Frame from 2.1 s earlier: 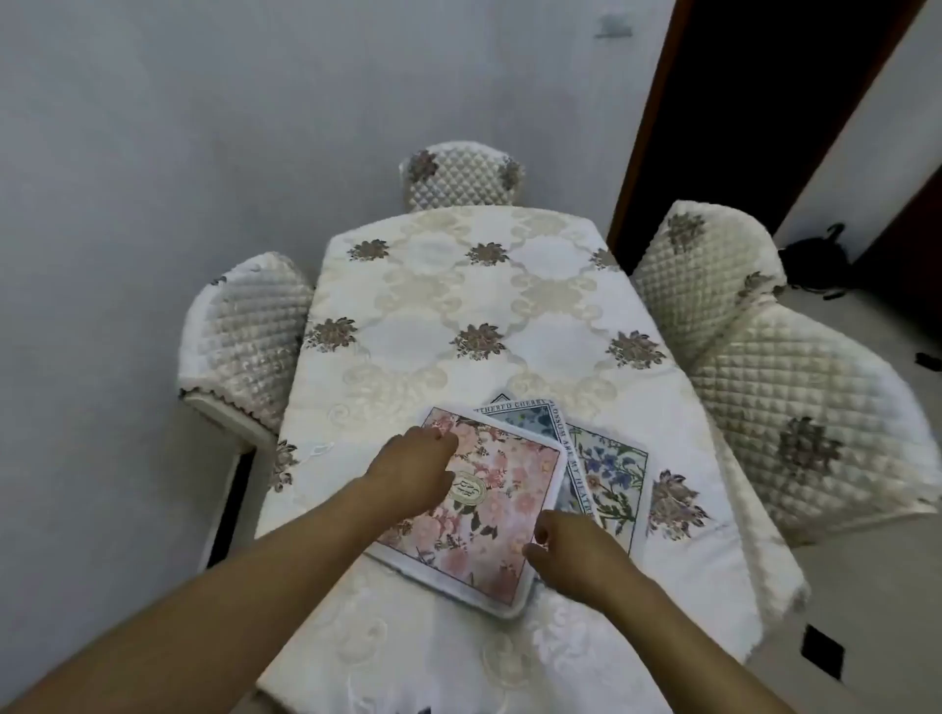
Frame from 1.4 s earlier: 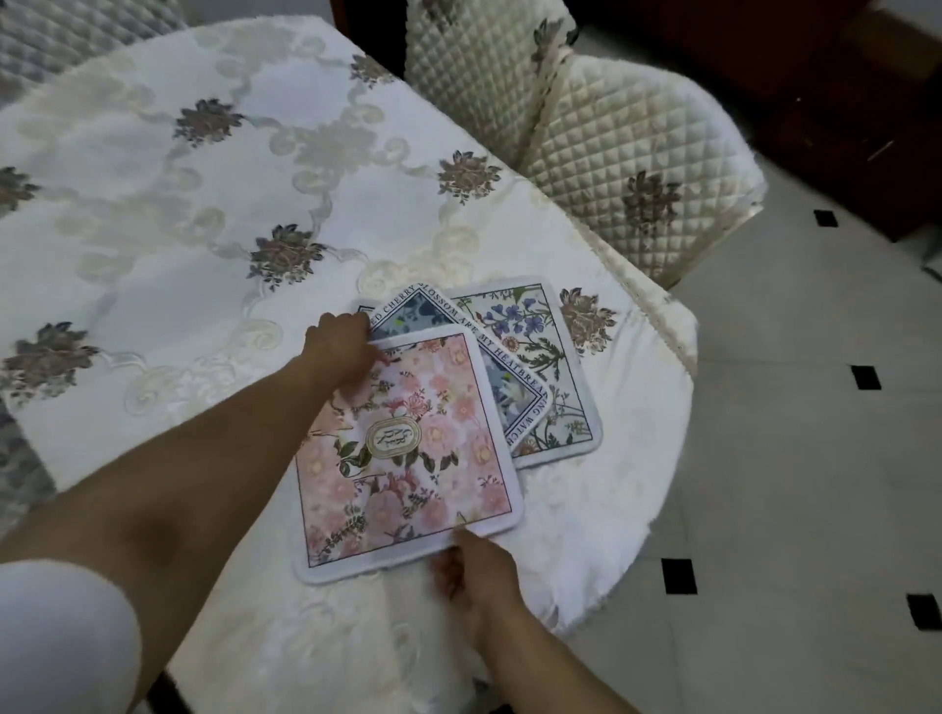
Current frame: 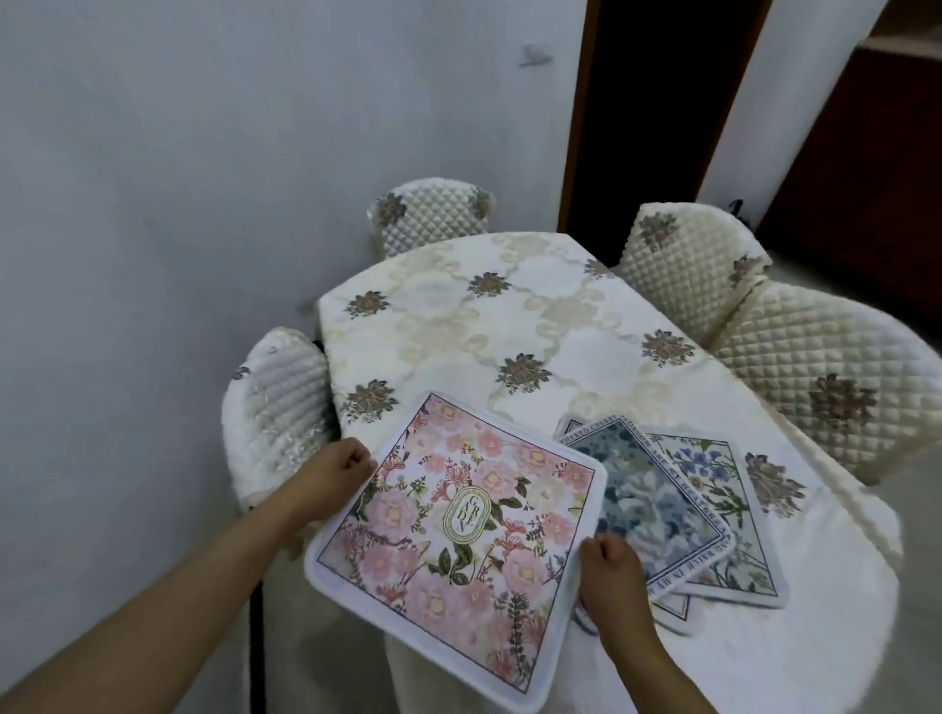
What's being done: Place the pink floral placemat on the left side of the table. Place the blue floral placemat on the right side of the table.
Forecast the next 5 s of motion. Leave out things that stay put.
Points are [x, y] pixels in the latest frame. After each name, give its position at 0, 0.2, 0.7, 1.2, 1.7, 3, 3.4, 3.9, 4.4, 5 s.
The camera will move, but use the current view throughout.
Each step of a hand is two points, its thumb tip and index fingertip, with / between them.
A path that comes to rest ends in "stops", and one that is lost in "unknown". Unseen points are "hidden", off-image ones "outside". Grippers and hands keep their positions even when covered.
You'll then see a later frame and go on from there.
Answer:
pink floral placemat: [467, 520] [437, 493] [348, 394] [383, 353] [407, 368] [411, 384] stops
left hand: [372, 460]/[362, 477] [345, 439]/[336, 452] [292, 331]/[283, 344] [347, 294]/[336, 298] [387, 321]/[379, 321] [392, 396]/[404, 381] [408, 457]/[420, 438] [481, 510]/[478, 491] [492, 572]/[480, 556] [537, 542]/[527, 540]
right hand: [588, 544]/[603, 564] [553, 516]/[564, 535] [436, 435]/[431, 447] [447, 400]/[436, 411] [446, 405]/[438, 411] [448, 530]/[466, 541] [512, 635]/[535, 645] [659, 685]/[681, 687] [713, 660]/[730, 657] [699, 528]/[706, 520]

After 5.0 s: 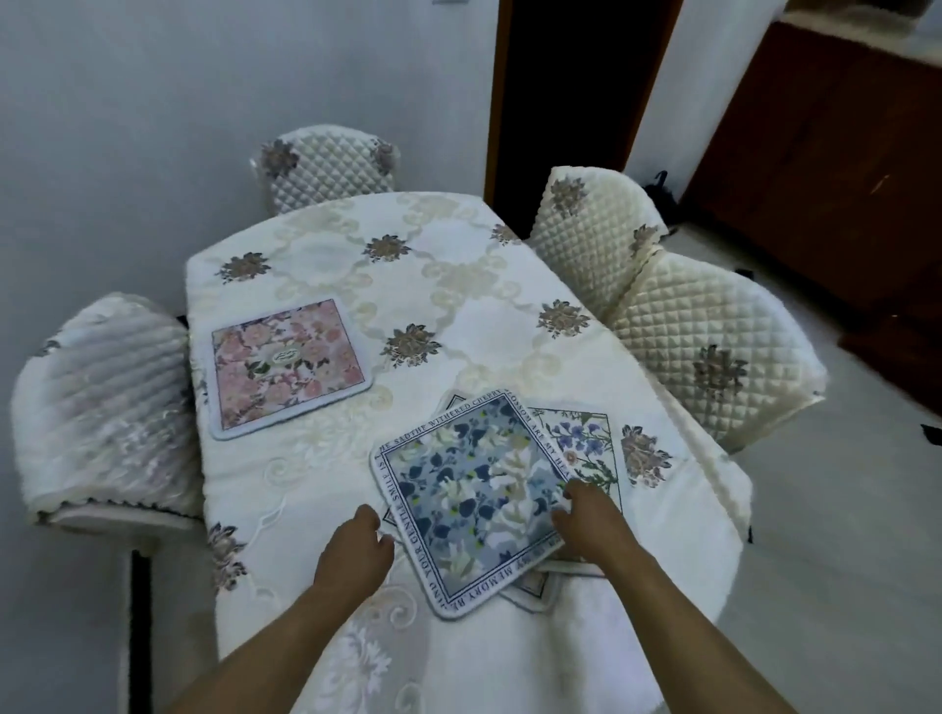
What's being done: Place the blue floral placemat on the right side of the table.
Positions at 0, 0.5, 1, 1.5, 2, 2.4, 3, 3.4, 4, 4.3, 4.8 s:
blue floral placemat: [474, 492] [485, 489] [553, 469] [767, 413] [887, 324] [819, 249] [720, 202] [646, 195] [533, 215] [487, 230] [478, 254]
left hand: [386, 532]/[376, 531] [414, 536]/[417, 550] [469, 497]/[476, 513] [687, 417]/[690, 438] [827, 327]/[834, 341] [773, 257]/[782, 266] [732, 227]/[748, 231] [684, 222]/[698, 229] [577, 240]/[592, 240] [531, 250]/[540, 253] [519, 273]/[527, 274]
right hand: [555, 508]/[565, 498] [571, 465]/[573, 474] [661, 453]/[662, 463] [895, 421]/[890, 432] outside [904, 239]/[912, 250] [743, 164]/[751, 171] [649, 147]/[655, 151] [523, 170]/[529, 170] [479, 188]/[482, 191] [468, 215]/[473, 215]

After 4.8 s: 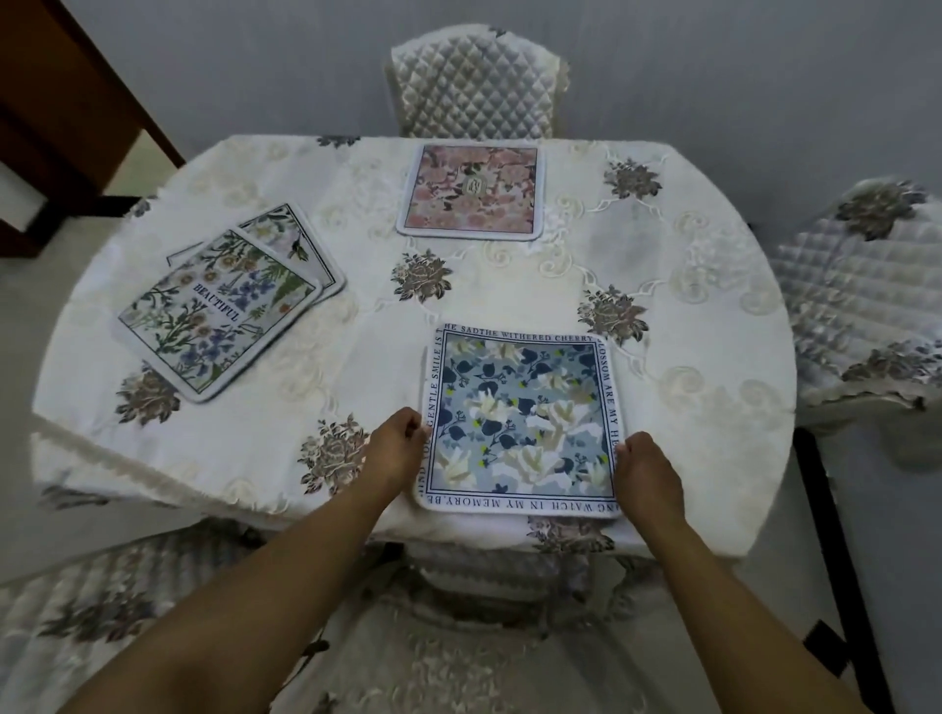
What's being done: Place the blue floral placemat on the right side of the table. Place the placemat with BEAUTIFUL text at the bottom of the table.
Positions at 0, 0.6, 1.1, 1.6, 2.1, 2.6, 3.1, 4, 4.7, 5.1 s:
wildflower placemat with BEAUTIFUL text: [218, 306] [218, 306] [218, 306] [218, 306] [218, 306] [218, 306] [218, 306] [186, 304] [248, 414] [263, 429]
left hand: [424, 427]/[415, 438] [435, 426]/[419, 425] [359, 432]/[342, 419] outside outside outside [108, 307]/[99, 303] [72, 298]/[62, 306] [132, 440]/[118, 456] [151, 462]/[142, 474]
right hand: [624, 446]/[629, 463] [615, 458]/[631, 460] [520, 434]/[537, 426] [23, 494]/[73, 462] outside [101, 344]/[128, 346] [226, 353]/[238, 358] [240, 333]/[243, 347] [338, 437]/[323, 451] [345, 449]/[338, 465]

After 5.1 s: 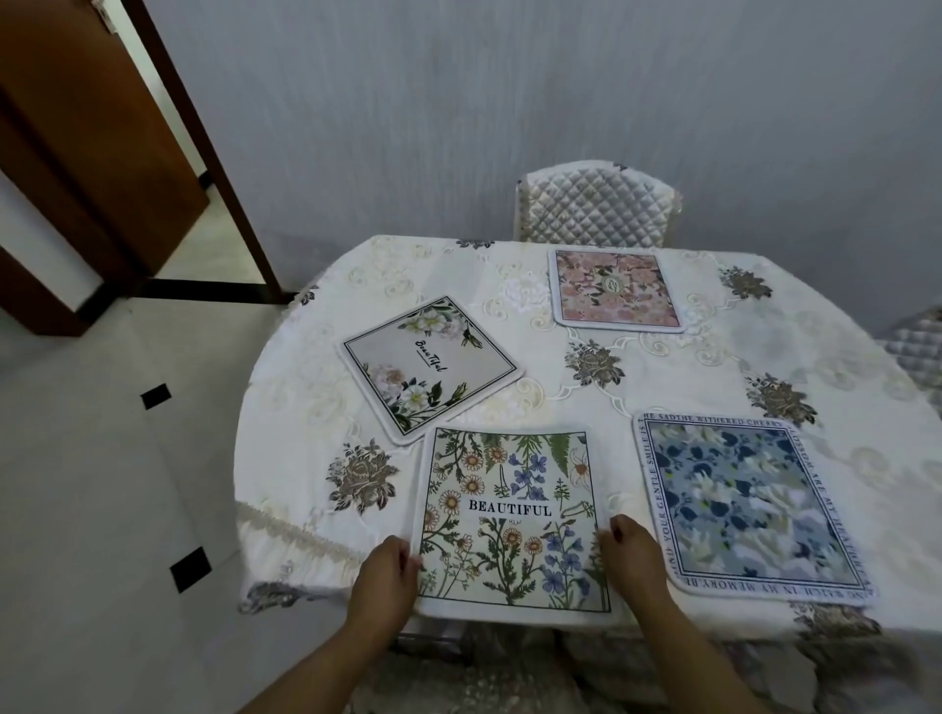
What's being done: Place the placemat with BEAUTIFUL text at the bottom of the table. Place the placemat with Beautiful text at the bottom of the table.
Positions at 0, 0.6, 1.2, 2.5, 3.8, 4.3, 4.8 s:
wildflower placemat with BEAUTIFUL text: [511, 514] [520, 508] [506, 492] [496, 498] stops
white placemat with cursive Beautiful text: [430, 361] [430, 361] [430, 361] [430, 361] [428, 343] [348, 405] [340, 424]
left hand: [414, 553]/[411, 566] [430, 548]/[422, 557] [417, 531]/[414, 537] [463, 459]/[447, 423] [407, 389]/[407, 386] [282, 424]/[287, 428] [245, 451]/[251, 456]
right hand: [605, 534]/[611, 551] [614, 526]/[620, 544] [597, 508]/[604, 525] [512, 491]/[531, 456] [499, 474]/[515, 441] [479, 454]/[482, 451] [397, 393]/[417, 384]

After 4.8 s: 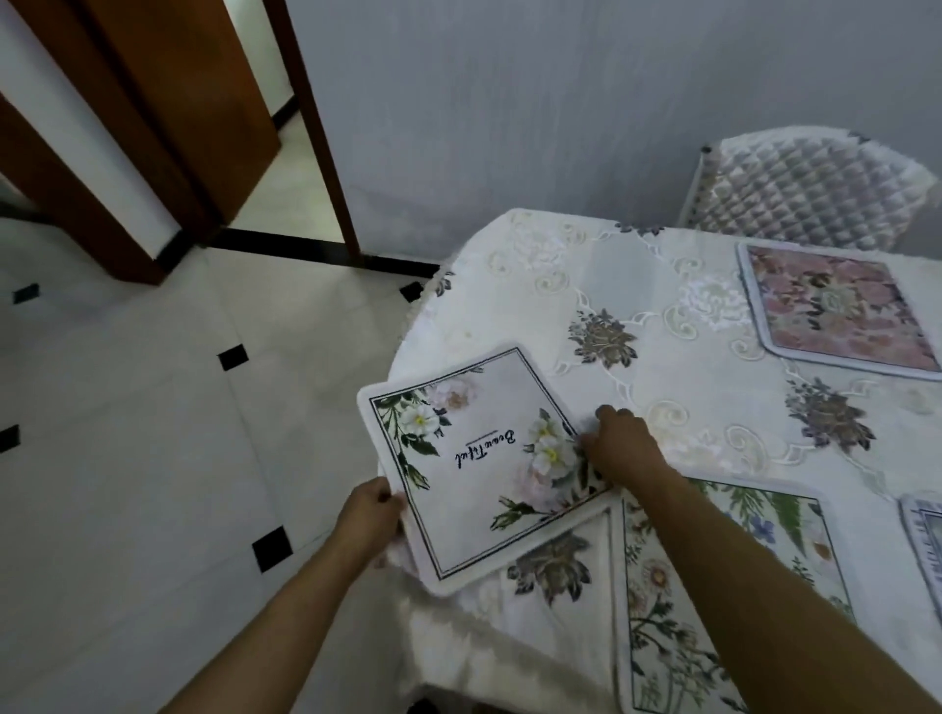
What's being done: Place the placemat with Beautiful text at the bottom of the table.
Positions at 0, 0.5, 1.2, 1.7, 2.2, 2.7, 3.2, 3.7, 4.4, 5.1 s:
white placemat with cursive Beautiful text: [486, 453] [463, 451] [919, 578] hidden hidden hidden outside outside outside outside
left hand: [398, 497]/[406, 505] [368, 458]/[365, 476] [697, 444]/[677, 474] outside outside unknown
right hand: [583, 438]/[603, 425] [564, 437]/[576, 459] outside unknown

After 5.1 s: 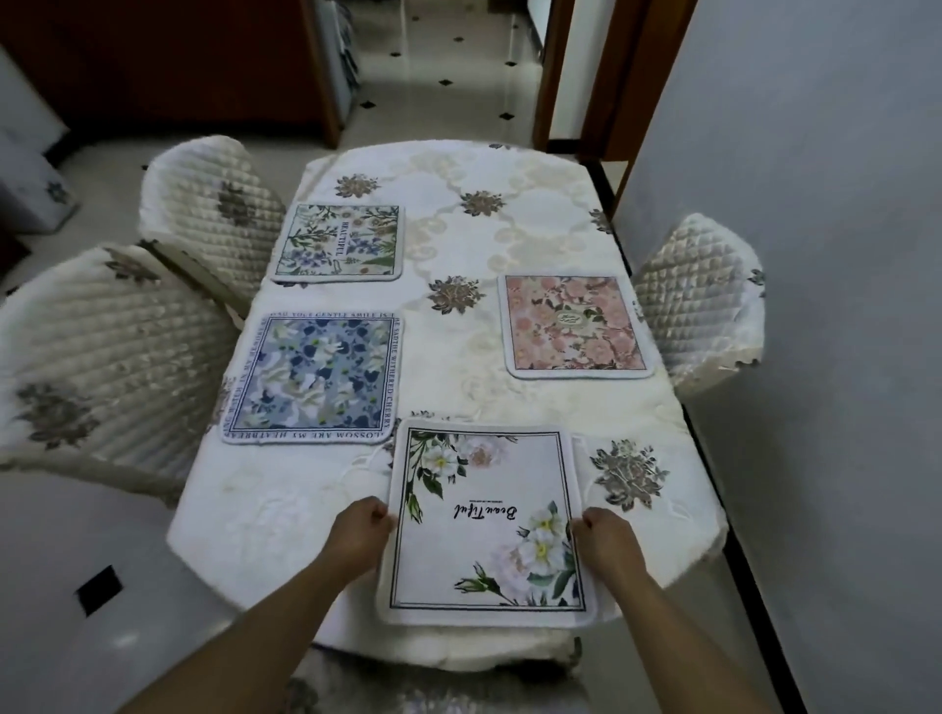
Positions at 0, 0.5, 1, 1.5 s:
left hand: [389, 518]/[383, 529] [389, 520]/[385, 529] [391, 517]/[380, 529] [356, 484]/[341, 474]
right hand: [578, 523]/[585, 544] [572, 520]/[576, 537] [570, 513]/[577, 525] [582, 484]/[612, 492]

